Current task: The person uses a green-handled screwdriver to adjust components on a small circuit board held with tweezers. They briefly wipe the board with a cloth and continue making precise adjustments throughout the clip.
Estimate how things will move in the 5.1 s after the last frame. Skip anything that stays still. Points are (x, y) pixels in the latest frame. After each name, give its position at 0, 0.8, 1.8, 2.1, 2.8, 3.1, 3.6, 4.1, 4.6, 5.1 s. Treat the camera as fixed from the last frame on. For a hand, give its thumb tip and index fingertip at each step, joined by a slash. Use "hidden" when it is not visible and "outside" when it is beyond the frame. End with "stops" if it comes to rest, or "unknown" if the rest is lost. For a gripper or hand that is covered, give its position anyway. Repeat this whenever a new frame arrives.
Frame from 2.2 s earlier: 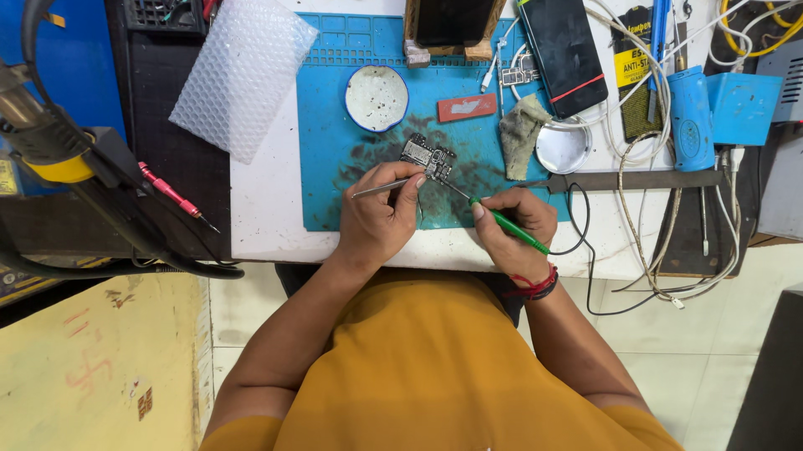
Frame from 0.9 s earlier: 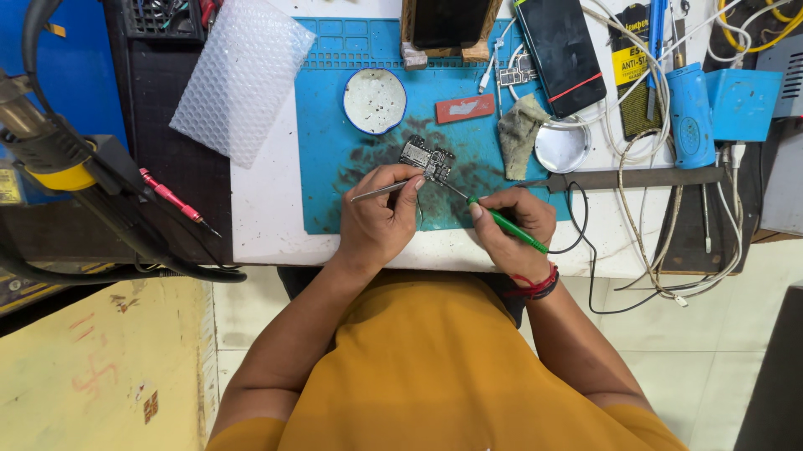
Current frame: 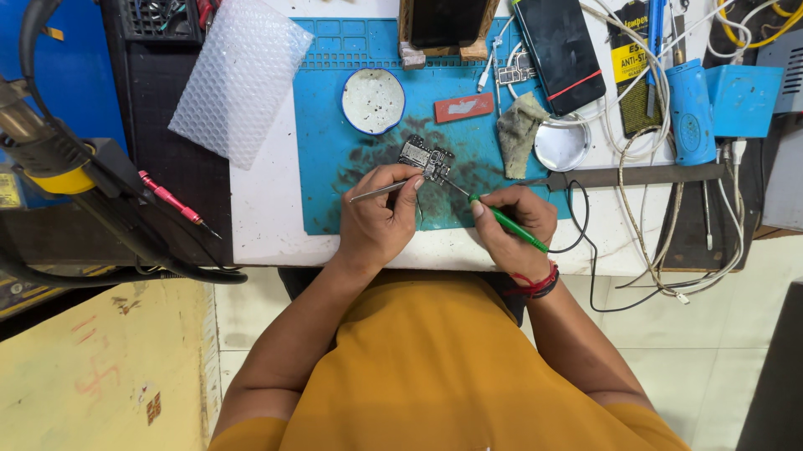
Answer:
green-handled pointed tool: (501, 217) (502, 215) (501, 215) (520, 208) (458, 189) (456, 192) (453, 198) (462, 193) (499, 217) (488, 223)
metal tweezers: (384, 189) (384, 190) (384, 190) (383, 190) (362, 193) (355, 200) (352, 196) (366, 214) (361, 192) (366, 189)
small black circuit board: (427, 159) (427, 159) (427, 159) (427, 159) (419, 156) (422, 169) (424, 176) (431, 169) (431, 158) (431, 158)
left hand: (419, 177)/(414, 174) (419, 176)/(413, 173) (420, 176)/(414, 174) (419, 176)/(413, 173) (403, 180)/(399, 171) (393, 187)/(387, 176) (387, 184)/(382, 173) (399, 205)/(390, 191) (400, 181)/(395, 175) (401, 178)/(396, 177)
right hand: (479, 202)/(487, 200) (480, 202)/(488, 200) (480, 202)/(487, 200) (497, 192)/(496, 180) (431, 196)/(443, 168) (436, 202)/(439, 179) (430, 204)/(434, 187) (437, 202)/(446, 182) (479, 201)/(483, 185) (465, 211)/(477, 208)

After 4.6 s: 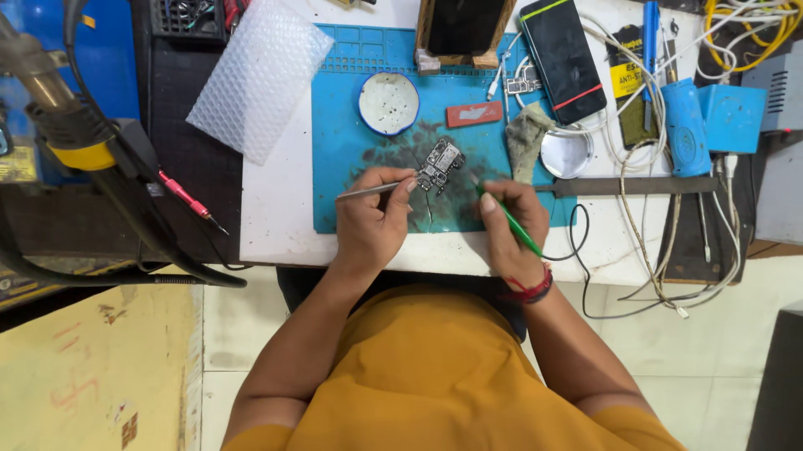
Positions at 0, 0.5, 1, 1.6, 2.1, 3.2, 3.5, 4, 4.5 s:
green-handled pointed tool: (507, 217) (496, 223) (493, 222) (492, 223) (497, 223) (491, 222) (498, 220) (531, 213) (512, 233)
left hand: (414, 179)/(410, 173) (415, 176)/(410, 176) (416, 175)/(411, 176) (415, 177)/(409, 177) (416, 177)/(409, 177) (416, 178)/(411, 177) (416, 176)/(410, 175) (414, 177)/(407, 171) (401, 187)/(392, 175)
right hand: (488, 201)/(492, 186) (474, 212)/(485, 209) (470, 212)/(482, 209) (469, 212)/(480, 208) (474, 211)/(485, 207) (470, 211)/(479, 207) (477, 207)/(487, 202) (506, 189)/(514, 184) (504, 225)/(500, 209)

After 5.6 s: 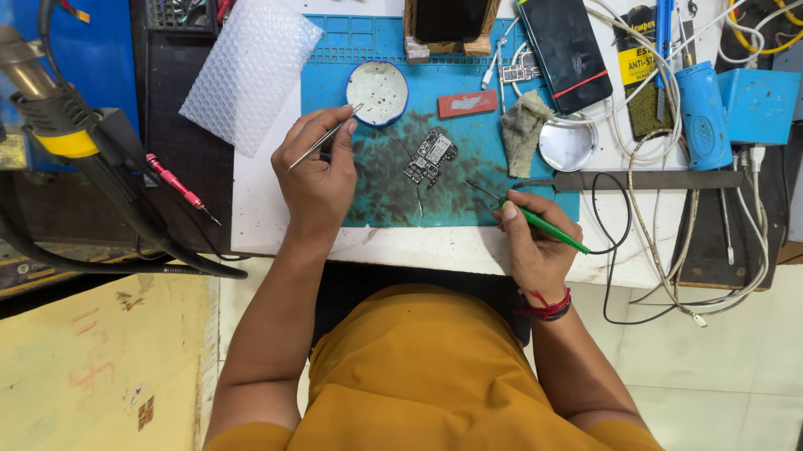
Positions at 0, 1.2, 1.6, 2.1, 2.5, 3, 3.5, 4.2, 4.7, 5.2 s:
green-handled pointed tool: (527, 217) (527, 217) (525, 216) (491, 218) (481, 215) stops
metal tweezers: (324, 139) (326, 153) (323, 161) (364, 191) stops
left hand: (350, 119)/(348, 108) (358, 136)/(357, 129) (368, 149)/(368, 142) (398, 180)/(398, 175) stops
right hand: (510, 207)/(511, 194) (508, 207)/(511, 194) (507, 207)/(509, 193) (469, 207)/(478, 199) (459, 205)/(470, 198) stops

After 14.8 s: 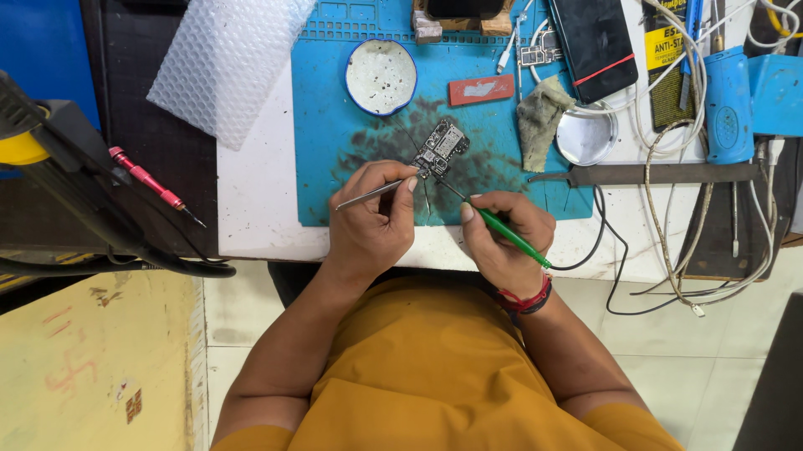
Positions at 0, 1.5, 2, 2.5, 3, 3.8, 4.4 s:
metal tweezers: (376, 192) (376, 192) (375, 190) (374, 191) (376, 191) (375, 192) (364, 172)
left hand: (410, 178)/(409, 172) (410, 179)/(409, 172) (409, 178)/(408, 171) (409, 177)/(408, 169) (411, 177)/(409, 171) (409, 180)/(408, 173) (396, 171)/(404, 181)
right hand: (467, 206)/(477, 200) (467, 206)/(477, 199) (475, 203)/(484, 196) (476, 202)/(487, 196) (476, 202)/(485, 196) (475, 204)/(484, 197) (465, 205)/(465, 181)

